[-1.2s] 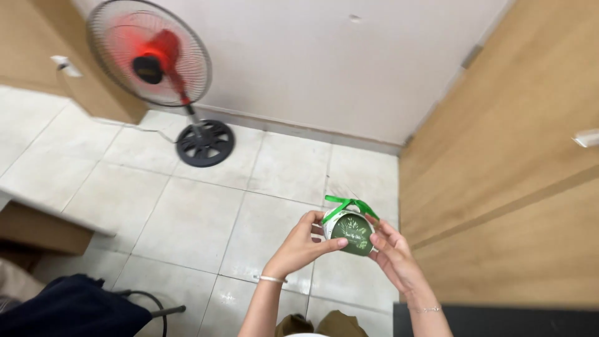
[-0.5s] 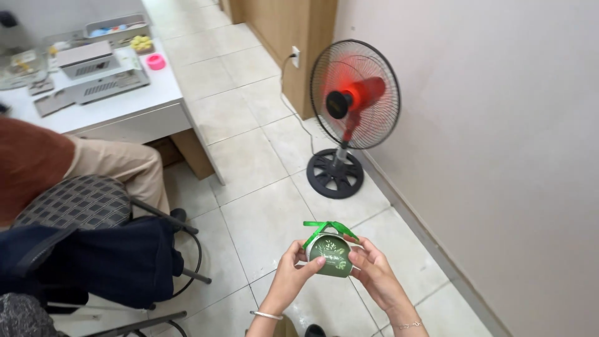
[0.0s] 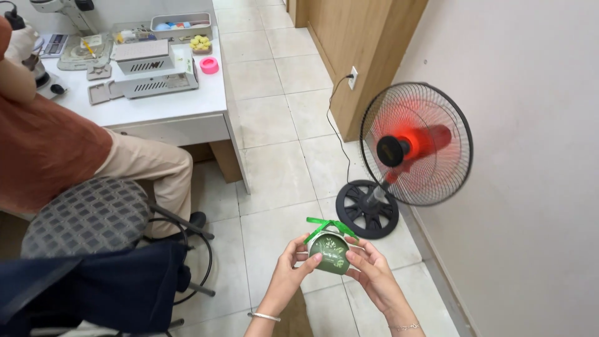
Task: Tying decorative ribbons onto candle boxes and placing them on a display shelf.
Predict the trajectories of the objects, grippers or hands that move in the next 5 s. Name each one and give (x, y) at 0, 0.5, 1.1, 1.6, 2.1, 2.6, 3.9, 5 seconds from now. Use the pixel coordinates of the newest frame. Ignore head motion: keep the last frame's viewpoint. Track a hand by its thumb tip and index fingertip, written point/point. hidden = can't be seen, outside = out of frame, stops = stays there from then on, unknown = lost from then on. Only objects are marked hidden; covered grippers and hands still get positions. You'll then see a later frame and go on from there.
green candle box with ribbon: (329, 250) (302, 134) (299, 48) (286, 9) outside outside outside outside
left hand: (320, 257)/(312, 237) (284, 132)/(286, 135) (286, 48)/(284, 53) (274, 8)/(270, 18) outside outside outside outside
right hand: (351, 254)/(347, 241) (319, 134)/(318, 133) (311, 43)/(308, 48) (296, 3)/(292, 13) outside outside outside outside

